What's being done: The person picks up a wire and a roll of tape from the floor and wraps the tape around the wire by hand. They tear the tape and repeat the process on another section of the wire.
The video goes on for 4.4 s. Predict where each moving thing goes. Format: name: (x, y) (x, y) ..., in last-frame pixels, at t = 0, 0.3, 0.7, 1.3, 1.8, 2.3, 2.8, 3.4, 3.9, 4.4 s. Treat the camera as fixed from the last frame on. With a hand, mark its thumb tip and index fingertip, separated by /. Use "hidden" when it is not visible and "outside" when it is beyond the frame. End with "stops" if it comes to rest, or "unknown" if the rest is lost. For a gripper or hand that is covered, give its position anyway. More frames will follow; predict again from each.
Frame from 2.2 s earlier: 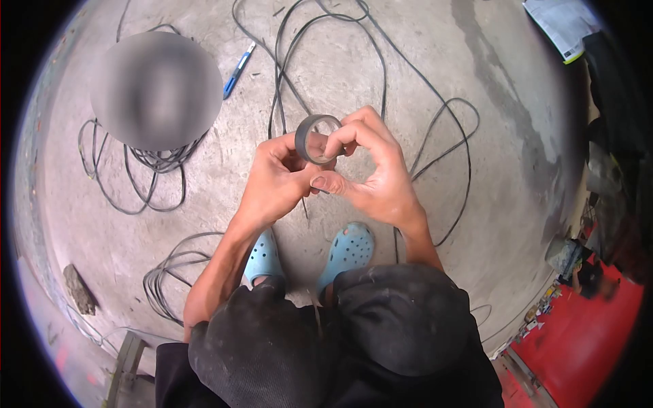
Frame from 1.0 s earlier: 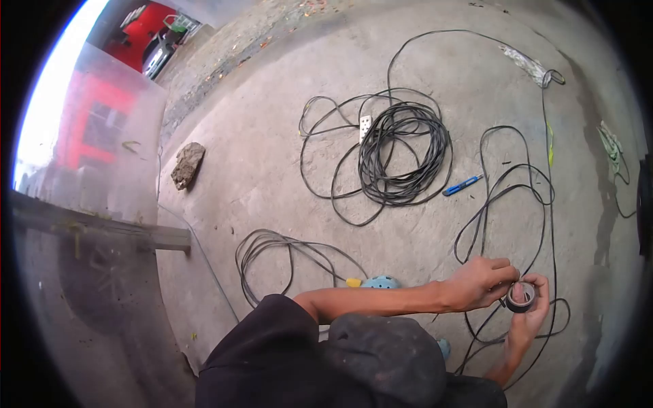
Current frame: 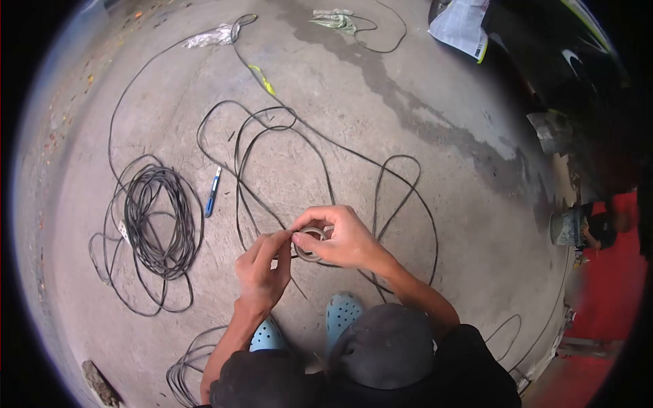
roll of black electrical tape: (310, 243) (313, 233) (306, 237) (307, 234) (304, 221) (303, 215) (300, 217) (298, 228) (291, 238) (283, 249)
black wire with spliced end: (290, 237) (293, 236) (284, 233) (281, 232) (278, 232) (276, 230) (271, 232) (280, 243) (269, 252) (283, 260)
left hand: (284, 241)/(288, 233) (286, 239)/(290, 234) (280, 235)/(283, 232) (277, 232)/(278, 231) (279, 228)/(279, 236) (277, 225)/(275, 232) (271, 230)/(266, 240) (280, 238)/(277, 242) (286, 254)/(276, 257) (280, 264)/(278, 260)
right hand: (297, 237)/(294, 232) (301, 236)/(299, 228) (292, 236)/(293, 226) (296, 236)/(294, 229) (294, 240)/(295, 236) (291, 241)/(296, 238) (286, 249)/(296, 243) (292, 253)/(304, 250) (286, 269)/(295, 257) (300, 259)/(292, 252)

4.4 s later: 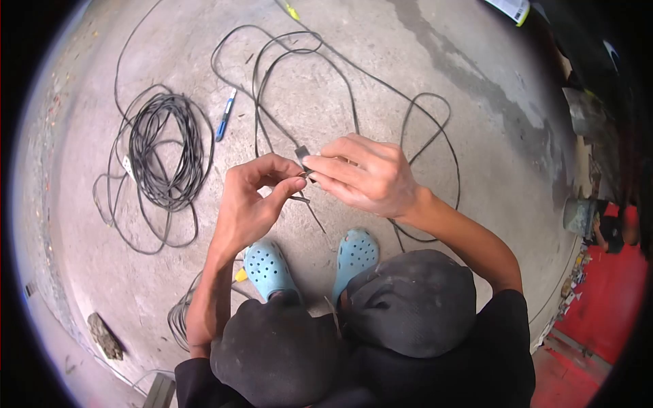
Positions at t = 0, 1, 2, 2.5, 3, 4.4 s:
roll of black electrical tape: (305, 161) (315, 165) (312, 151) (313, 151) (312, 150) (317, 191)
left hand: (300, 181)/(297, 177) (309, 188)/(306, 182) (299, 174)/(300, 159) (299, 177)/(301, 162) (302, 177)/(302, 163) (308, 184)/(309, 166)

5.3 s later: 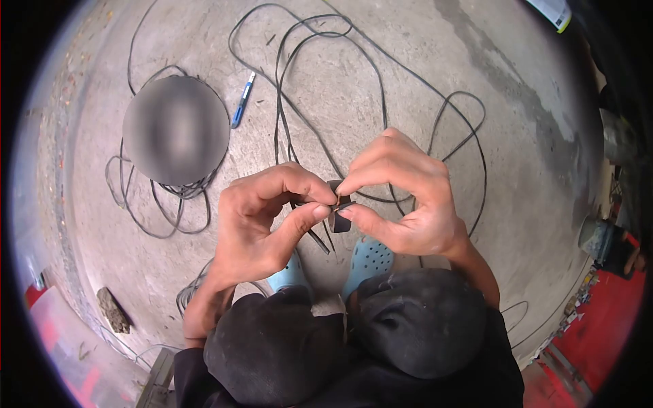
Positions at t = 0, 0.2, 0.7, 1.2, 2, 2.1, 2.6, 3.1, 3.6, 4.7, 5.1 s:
roll of black electrical tape: (339, 206) (337, 195) (335, 188) (322, 186) (330, 167) (332, 168) (332, 166) (330, 163) (322, 166) (350, 212) (358, 214)
black wire with spliced end: (334, 205) (334, 207) (332, 216) (312, 197) (328, 201) (329, 201) (335, 200) (334, 200) (331, 196) (320, 184) (331, 201)
left hand: (324, 211)/(328, 199) (323, 209)/(330, 198) (325, 228)/(326, 209) (310, 202)/(308, 194) (325, 204)/(325, 201) (321, 206)/(323, 202) (328, 206)/(328, 201) (328, 205)/(326, 202) (328, 204)/(320, 191) (303, 191)/(307, 186) (312, 199)/(322, 202)
right hand: (356, 203)/(351, 188) (354, 200)/(351, 187) (354, 206)/(353, 206) (336, 199)/(344, 181) (337, 192)/(335, 170) (342, 199)/(337, 176) (345, 193)/(336, 175) (345, 198)/(338, 176) (340, 195)/(336, 179) (365, 261)/(349, 232) (351, 200)/(344, 192)

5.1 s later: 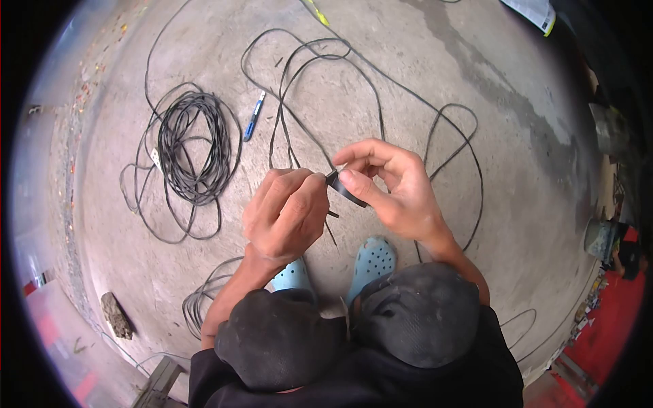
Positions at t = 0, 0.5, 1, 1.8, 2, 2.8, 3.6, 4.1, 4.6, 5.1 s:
roll of black electrical tape: (349, 189) (351, 191) hidden hidden hidden hidden hidden (376, 185) (348, 174) (343, 164)
black wire with spliced end: (328, 178) (333, 184) (320, 174) (306, 190) (297, 189) (307, 185) (331, 182) (336, 177) (342, 181) (340, 182)
left hand: (313, 179)/(319, 176) (317, 185)/(323, 180) (316, 175)/(317, 176) (312, 192)/(308, 193) (300, 188)/(299, 189) (310, 189)/(307, 190) (327, 182)/(324, 185) (332, 183)/(327, 185) (337, 184)/(333, 185) (335, 188)/(328, 174)
right hand: (342, 175)/(337, 172) (346, 187)/(343, 181) (342, 186)/(352, 176) (343, 212)/(355, 205) (342, 214)/(356, 205) (342, 203)/(351, 196) (356, 196)/(357, 189) (360, 190)/(366, 184) (352, 190)/(358, 180) (349, 183)/(352, 165)

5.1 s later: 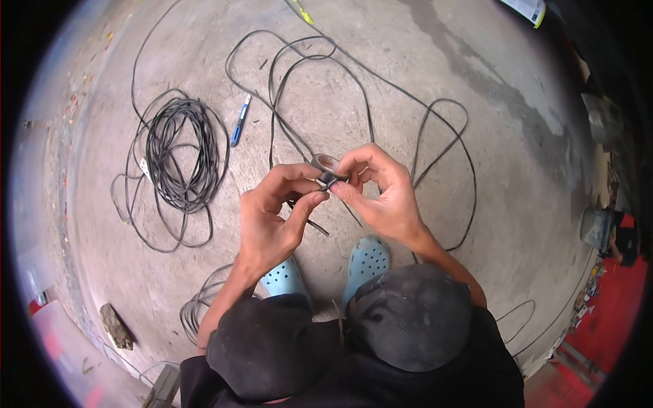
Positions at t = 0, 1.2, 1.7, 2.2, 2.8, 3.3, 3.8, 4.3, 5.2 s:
roll of black electrical tape: (329, 169) (318, 201) (338, 190) (336, 183) (333, 179) (330, 184) (340, 183) (322, 172) (322, 187)
black wire with spliced end: (325, 188) (298, 195) (313, 183) (313, 181) (311, 183) (306, 179) (316, 176) (291, 166) (292, 185)
left hand: (321, 195)/(313, 180) (306, 188)/(313, 182) (318, 186)/(321, 179) (308, 172)/(314, 177) (309, 183)/(308, 183) (306, 172)/(306, 178) (315, 175)/(313, 174) (283, 159)/(289, 159) (282, 181)/(284, 182)
right hand: (335, 188)/(338, 169) (330, 241)/(331, 215) (326, 209)/(335, 199) (325, 196)/(337, 195) (325, 193)/(335, 193) (319, 189)/(333, 192) (322, 188)/(338, 188) (340, 169)/(332, 155) (324, 174)/(316, 162)

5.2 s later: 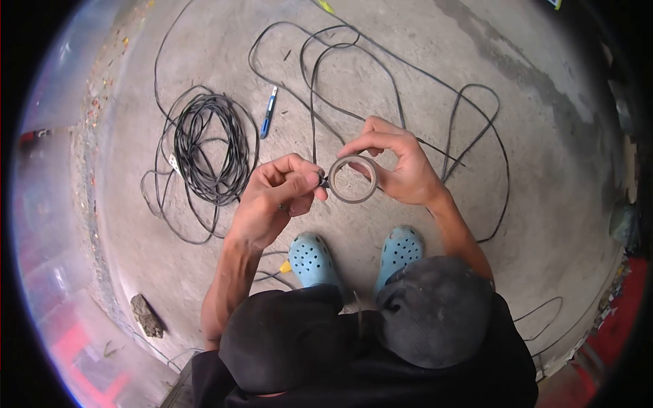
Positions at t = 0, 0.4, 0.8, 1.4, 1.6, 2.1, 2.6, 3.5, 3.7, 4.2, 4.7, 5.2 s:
roll of black electrical tape: (352, 180) (357, 195) (346, 195) (332, 201) (336, 209) (333, 198) (326, 198) (319, 193) (320, 194) (320, 207) (332, 229) (325, 212)
black wire with spliced end: (321, 178) (334, 193) (330, 189) (332, 197) (331, 196) (331, 200) (327, 201) (319, 195) (317, 192) (323, 196) (336, 215) (329, 196)
left hand: (311, 175)/(313, 176) (329, 199)/(331, 192) (326, 191)/(327, 190) (322, 200)/(323, 195) (319, 201)/(321, 198) (320, 206)/(325, 196) (318, 208)/(318, 199) (310, 197)/(304, 198) (307, 197)/(304, 192) (319, 201)/(314, 200) (331, 217)/(327, 214) (322, 202)/(319, 199)
right hand: (354, 166)/(345, 154) (363, 169)/(346, 157) (358, 168)/(346, 155) (342, 200)/(340, 192) (343, 202)/(342, 193) (344, 202)/(340, 189) (340, 199)/(334, 190) (340, 193)/(326, 185) (338, 193)/(328, 185) (334, 203)/(330, 193) (346, 220)/(343, 210) (342, 199)/(334, 192)

